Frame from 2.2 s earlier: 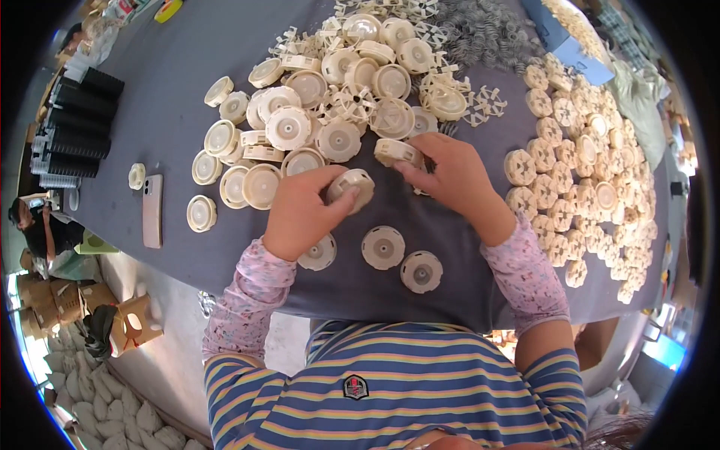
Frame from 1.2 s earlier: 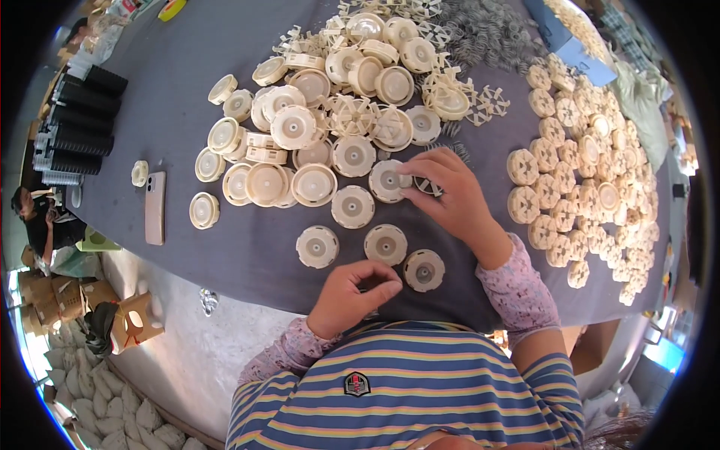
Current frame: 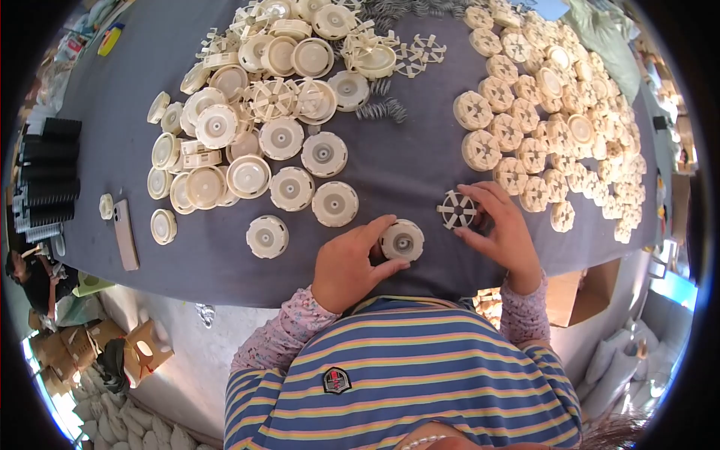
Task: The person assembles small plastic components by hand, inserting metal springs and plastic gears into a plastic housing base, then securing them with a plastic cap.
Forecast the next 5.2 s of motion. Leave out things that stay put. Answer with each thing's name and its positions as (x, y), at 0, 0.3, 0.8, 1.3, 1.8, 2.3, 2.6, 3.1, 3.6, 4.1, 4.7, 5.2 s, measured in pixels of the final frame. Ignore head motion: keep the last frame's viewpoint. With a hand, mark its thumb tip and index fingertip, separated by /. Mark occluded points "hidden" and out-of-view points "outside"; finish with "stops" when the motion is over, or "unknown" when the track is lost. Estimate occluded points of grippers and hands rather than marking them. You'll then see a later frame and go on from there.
round cream plastic housing base: (402, 241) (405, 243) (408, 233) (404, 228) (406, 235) (516, 165) (532, 62) stops
spoked cream plastic cap: (457, 209) (437, 230) (431, 224) (448, 212) (405, 233) (516, 164) hidden hidden hidden hidden hidden hidden
bunch of metal springs: hidden hidden hidden hidden hidden (359, 262) (385, 229) (391, 228) (394, 240) (386, 234) (388, 228) (389, 228)
left hand: (403, 265)/(392, 217) (400, 270)/(393, 222) (405, 255)/(405, 222) (402, 259)/(383, 205) (401, 251)/(393, 214) (364, 222)/(379, 217) (381, 232)/(393, 206) (388, 239)/(387, 214) (401, 248)/(399, 220) (402, 238)/(405, 226) (403, 235)/(396, 211) (400, 239)/(403, 216)
right hand: (461, 235)/(462, 191) (442, 253)/(448, 209) (449, 243)/(454, 202) (456, 230)/(466, 193) (415, 261)/(416, 218) (506, 183)/(533, 148) (406, 245)/(404, 212) (407, 236)/(400, 215) (419, 250)/(417, 222) (422, 248)/(424, 225) (415, 235)/(420, 227) (417, 232)/(416, 224)

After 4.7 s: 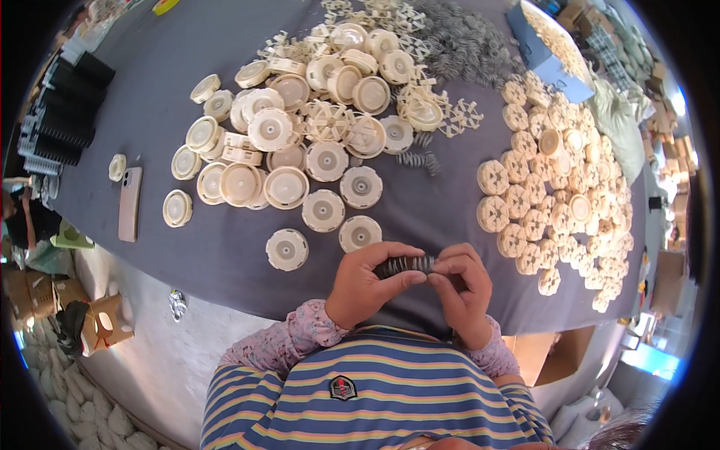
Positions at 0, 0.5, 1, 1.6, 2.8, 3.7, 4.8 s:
round cream plastic housing base: (360, 234) (360, 234) (360, 234) (360, 234) (360, 234) (360, 234) (421, 245)
bunch of metal springs: (405, 265) (407, 265) (409, 272) (395, 265) (391, 302) (369, 275) (350, 249)
left hand: (418, 274)/(415, 252) (416, 277)/(421, 257) (407, 254)/(412, 279) (413, 271)/(414, 257) (400, 267)/(402, 303) (377, 275)/(385, 267) (351, 253)/(355, 245)
right hand: (427, 277)/(433, 270) (431, 273)/(431, 266) (417, 280)/(421, 267) (429, 258)/(427, 254) (410, 302)/(415, 297) (391, 277)/(395, 270) (442, 249)/(445, 227)

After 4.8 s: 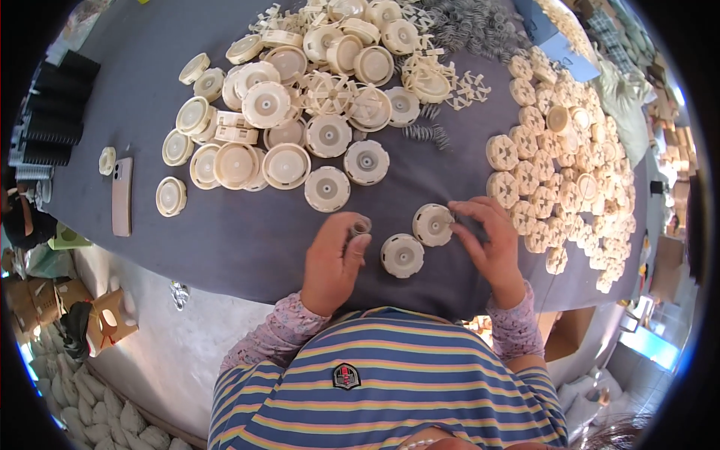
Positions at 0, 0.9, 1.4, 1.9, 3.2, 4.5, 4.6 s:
round cream plastic housing base: (327, 188) (369, 231) (365, 239) stops
round cream plastic housing base: (328, 135) (328, 135) (328, 135) (318, 135) (325, 191) stops
round cream plastic housing base: (286, 165) (286, 165) (279, 148) (293, 237) stops
bunch of metal springs: (359, 228) hidden hidden hidden (377, 269) (341, 260) (333, 253)
left hand: (360, 233)/(363, 223) (343, 242)/(343, 226) (293, 175)/(291, 152) (296, 212)/(296, 208) (378, 275)/(382, 221) (333, 246)/(353, 253) (320, 245)/(339, 248)
right hand: (454, 227)/(457, 205) (413, 272)/(412, 253) (371, 255)/(355, 217) (331, 163)/(318, 130) (392, 284)/(389, 255) (399, 252)/(401, 234) (390, 254)/(390, 239)

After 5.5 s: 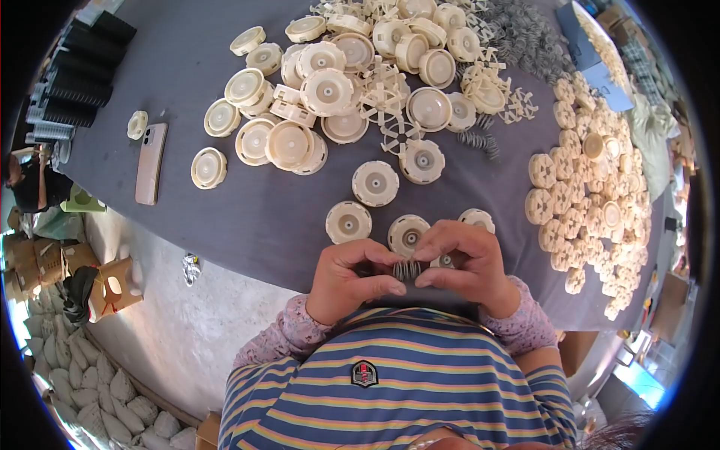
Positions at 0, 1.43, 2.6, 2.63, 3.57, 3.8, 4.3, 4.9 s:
round cream plastic housing base: (429, 109) (424, 111) (463, 167) stops
bunch of metal springs: (403, 270) (356, 235) (329, 228) (321, 232) (393, 310) (367, 321) (375, 294) (380, 266)
left hand: (397, 283)/(393, 259) (359, 253)/(365, 221) (355, 222)/(351, 208) (346, 223)/(341, 210) (387, 279)/(401, 278) (380, 283)/(390, 298) (360, 264)/(374, 299) (369, 270)/(373, 259)
right hand: (416, 280)/(418, 256) (427, 115)/(421, 88) (468, 172)/(470, 152) (467, 169)/(469, 149) (415, 308)/(406, 293) (396, 335)/(376, 331) (393, 290)/(393, 282) (393, 286)/(389, 260)

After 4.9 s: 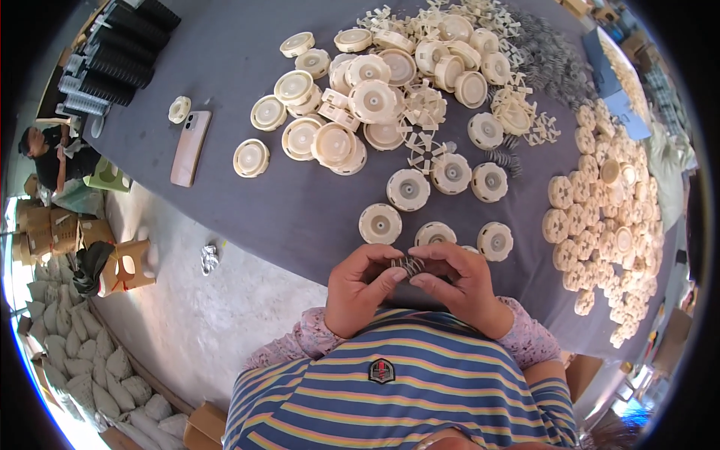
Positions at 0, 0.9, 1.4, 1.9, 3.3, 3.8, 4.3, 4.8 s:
round cream plastic housing base: (302, 137) (302, 137) (302, 137) (302, 137) (302, 137) (302, 137) (299, 136) (283, 199)
bunch of metal springs: (407, 265) (381, 253) (393, 247) (381, 258) (299, 241) (377, 233) hidden hidden
left hand: (397, 268)/(400, 259) (373, 227)/(382, 244) (366, 232)/(372, 228) (372, 235)/(378, 255) (322, 244)/(314, 204) (326, 236)/(362, 201) (313, 154)/(290, 131) (214, 214)/(260, 173)
right hand: (417, 286)/(416, 260) (401, 282)/(391, 278) (411, 259)/(406, 241) (409, 269)/(396, 257) (377, 194)/(364, 173) (398, 250)/(395, 238) (358, 178)/(363, 161) (334, 219)/(335, 196)

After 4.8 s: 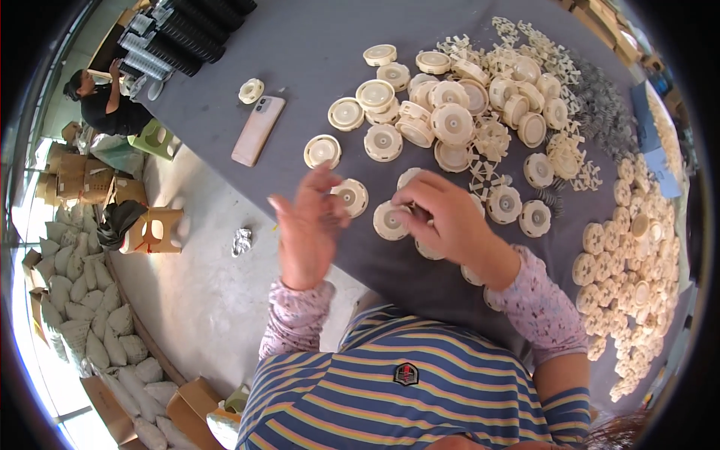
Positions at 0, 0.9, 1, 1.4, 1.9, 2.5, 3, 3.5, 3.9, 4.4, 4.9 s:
round cream plastic housing base: (495, 297) (495, 297) (495, 297) (495, 297) (504, 304) (509, 313) (511, 313) (538, 319) (576, 325) stops
round cream plastic housing base: (531, 272) (531, 272) (531, 272) (531, 272) (531, 272) (531, 272) (531, 272) (531, 272) (534, 268) (517, 307) (519, 310)
spoked cream plastic cap: hidden hidden hidden (490, 173) (547, 302) (555, 311) (512, 319) (537, 319) (576, 324) stops
spoked cream plastic cap: hidden hidden hidden hidden (560, 290) (554, 276) (554, 276) (554, 276) (567, 284) (544, 321) (529, 317)
left hand: (286, 195)/(334, 167) (390, 233)/(388, 212) (393, 232)/(390, 215) (480, 315)/(492, 301) (485, 324)/(511, 294) (488, 332)/(519, 297) (493, 327)/(512, 295) (497, 322)/(517, 290) (519, 288)/(540, 256) (501, 315)/(518, 300) (499, 318)/(514, 292)
right hand: (397, 224)/(403, 203) (573, 208)/(575, 197) (557, 212)/(561, 201) (505, 173)/(508, 158) (528, 327)/(545, 317) (543, 326)/(566, 302) (504, 340)/(528, 310) (529, 336)/(554, 314) (553, 297)/(564, 284) (527, 335)/(554, 308) (513, 337)/(538, 310)

